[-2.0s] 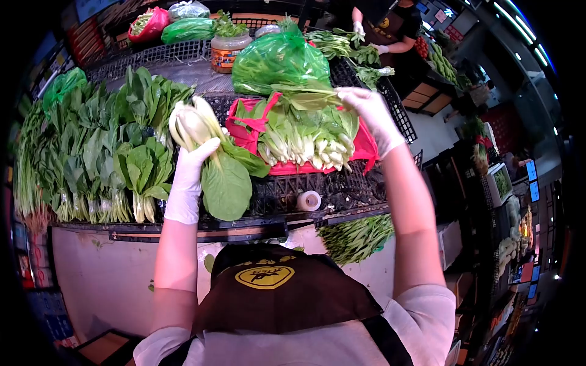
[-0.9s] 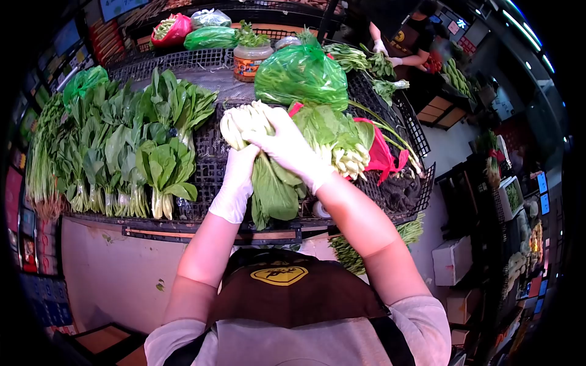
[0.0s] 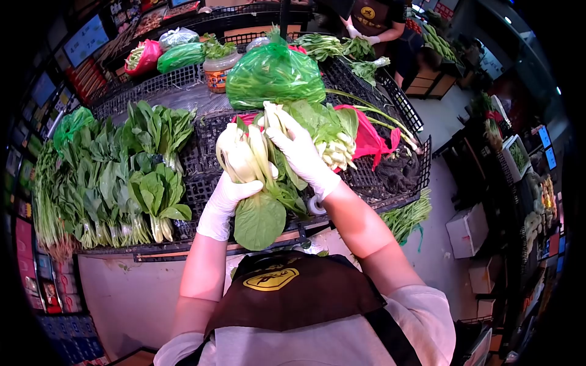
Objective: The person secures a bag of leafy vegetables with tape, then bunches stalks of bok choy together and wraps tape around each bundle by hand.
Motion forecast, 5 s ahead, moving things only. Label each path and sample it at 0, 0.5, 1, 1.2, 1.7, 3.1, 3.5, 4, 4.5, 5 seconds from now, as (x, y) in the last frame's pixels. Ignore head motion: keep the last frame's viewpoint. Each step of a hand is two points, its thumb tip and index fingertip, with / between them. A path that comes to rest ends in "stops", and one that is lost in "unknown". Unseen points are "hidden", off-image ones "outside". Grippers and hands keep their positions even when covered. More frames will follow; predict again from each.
large bok choy bundle: (255, 178) (261, 167) (247, 174) (245, 184) (206, 179) (219, 171) (233, 159) (245, 167) (257, 165) (256, 175)
left hand: (261, 187)/(264, 156) (272, 170)/(261, 143) (251, 171)/(235, 143) (230, 169)/(233, 152) (182, 167)/(190, 151) (208, 157)/(208, 143) (238, 135)/(247, 123) (231, 141)/(251, 138) (239, 139)/(258, 138) (237, 145)/(257, 140)
right hand: (267, 131)/(265, 108) (271, 136)/(256, 118) (218, 167)/(232, 116) (208, 168)/(230, 133) (299, 155)/(302, 143) (336, 61)/(336, 56) (264, 137)/(269, 129) (223, 131)/(217, 116) (239, 125)/(247, 95) (231, 127)/(234, 102)

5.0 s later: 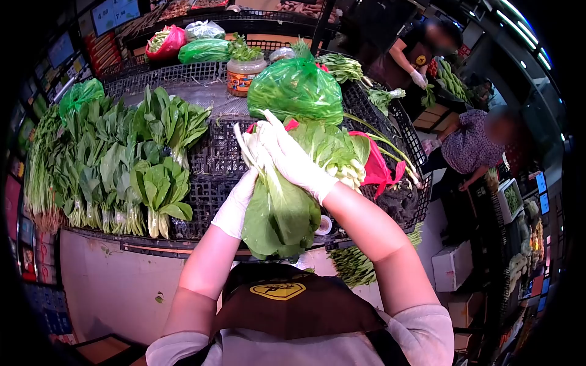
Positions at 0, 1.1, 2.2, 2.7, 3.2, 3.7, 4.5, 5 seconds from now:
large bok choy bundle: (275, 190) (240, 178) (281, 207) (263, 199) (224, 211) (222, 210) (280, 173) (287, 188)
left hand: (260, 156)/(278, 154) (204, 153)/(221, 140) (291, 184)/(270, 148) (267, 202)/(260, 185) (209, 205)/(217, 189) (207, 209)/(216, 190) (293, 186)/(276, 154) (284, 186)/(275, 162)
right hand: (261, 139)/(265, 113) (360, 239)/(354, 231) (285, 192)/(280, 161) (247, 188)/(255, 153) (288, 171)/(269, 155) (307, 138)/(296, 124) (278, 142)/(293, 124) (288, 155)/(293, 128)

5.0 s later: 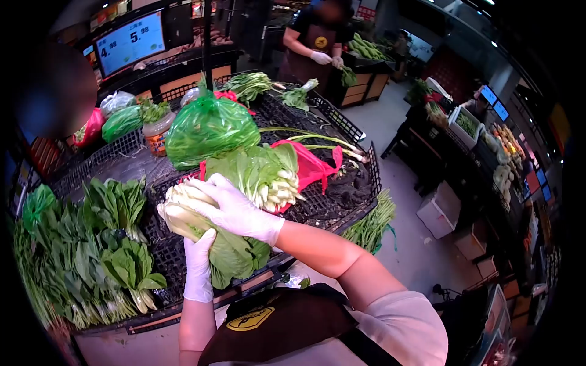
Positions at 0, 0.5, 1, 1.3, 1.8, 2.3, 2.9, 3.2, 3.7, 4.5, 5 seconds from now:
large bok choy bundle: (215, 231) (221, 227) (208, 227) (197, 228) (189, 255) (173, 246) (195, 235) (225, 217) (214, 226) (198, 228) (186, 230)
roll of clear tape: (279, 242) (279, 242) (279, 242) (279, 242) (279, 242) (278, 239) (273, 204) (262, 192) (266, 200) (260, 202) (256, 204)
left hand: (213, 230)/(201, 210) (225, 239)/(213, 208) (225, 233)/(206, 206) (220, 234)/(191, 206) (175, 256)/(177, 230) (152, 254)/(155, 229) (184, 245)/(191, 209) (211, 230)/(221, 184) (200, 242)/(217, 198) (201, 222)/(199, 199) (184, 235)/(196, 198)
right hand: (198, 205)/(196, 177) (197, 234)/(203, 171) (191, 245)/(184, 179) (174, 238)/(170, 181) (222, 175)/(216, 164) (269, 253)/(273, 244) (278, 210)/(280, 169) (265, 200)/(255, 159) (255, 206)/(249, 196) (199, 245)/(173, 209) (234, 221)/(239, 207)

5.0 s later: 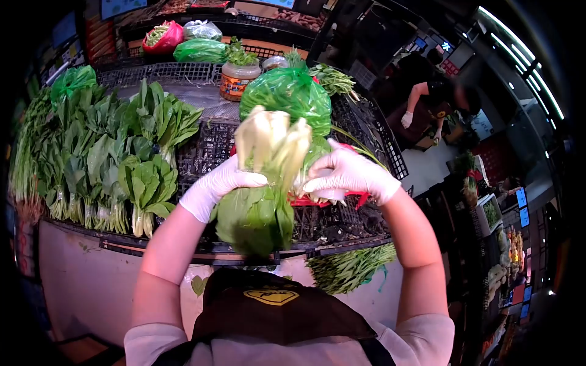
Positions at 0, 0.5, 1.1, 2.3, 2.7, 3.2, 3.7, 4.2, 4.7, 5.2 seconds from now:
large bok choy bundle: (263, 178) (239, 174) (277, 191) (348, 186) (299, 195) (337, 198) (285, 185) (280, 199) (191, 121) (191, 129)
roll of clear tape: (328, 188) (305, 209) (299, 214) (356, 184) (348, 204) (351, 184) (325, 195) (291, 144) (314, 227) (323, 225)
left hand: (267, 182)/(282, 154) (252, 177)/(253, 168) (268, 204)/(275, 189) (315, 199)/(313, 154) (284, 177)/(283, 161) (307, 181)/(296, 139) (281, 180)/(284, 160) (279, 231)/(300, 199) (199, 146)/(202, 139) (191, 158)/(195, 149)
right hand: (310, 193)/(314, 183) (301, 212)/(295, 183) (297, 217)/(282, 193) (332, 181)/(336, 174) (328, 207)/(326, 168) (327, 177)/(330, 155) (317, 206)/(304, 177) (281, 148)/(291, 128) (299, 233)/(308, 224) (315, 230)/(321, 221)

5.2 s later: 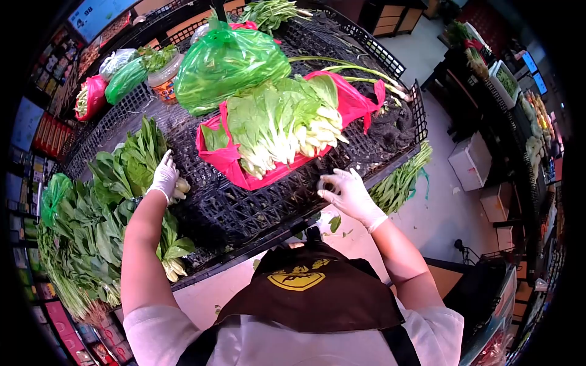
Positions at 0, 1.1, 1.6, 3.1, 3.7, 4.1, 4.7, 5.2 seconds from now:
small bok choy bunch: hidden hidden (281, 117) (272, 202) (268, 205) (265, 214) (228, 241) (230, 211)
left hand: (175, 183)/(174, 171) (264, 198)/(254, 186) (272, 133)/(265, 107) (246, 176)/(245, 178) (244, 196)/(254, 184) (257, 195)/(262, 185) (200, 221)/(212, 208) (236, 197)/(230, 188)
right hand: (322, 194)/(326, 178) (290, 137)/(290, 137) (290, 120)/(294, 112) (251, 198)/(243, 160) (250, 211)/(231, 171) (289, 200)/(285, 197) (268, 141)/(268, 136) (377, 215)/(371, 206)

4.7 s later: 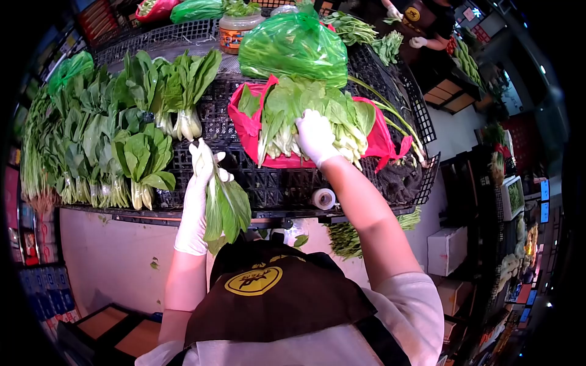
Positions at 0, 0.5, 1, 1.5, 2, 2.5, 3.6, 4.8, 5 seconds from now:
small bok choy bunch: (220, 194) (234, 170) (227, 180) (228, 178) (218, 147) (208, 155) (252, 165) (199, 180) (202, 179)
red bag of bok choy: (309, 124) (309, 124) (309, 124) (309, 124) (309, 124) (309, 124) (309, 124) (298, 126) (299, 126)
left hand: (208, 160)/(222, 157) (247, 160)/(245, 150) (242, 168)/(241, 161) (242, 163)/(241, 155) (240, 136)/(243, 110) (226, 140)/(231, 120) (272, 159)/(261, 133) (206, 162)/(202, 154) (209, 163)/(204, 154)
right hand: (298, 130)/(300, 126) (356, 244)/(354, 234) (293, 142)/(294, 144) (351, 239)/(352, 244) (356, 251)/(361, 252) (263, 164)/(254, 154) (261, 151)/(262, 134) (271, 150)/(296, 125) (262, 146)/(287, 117)

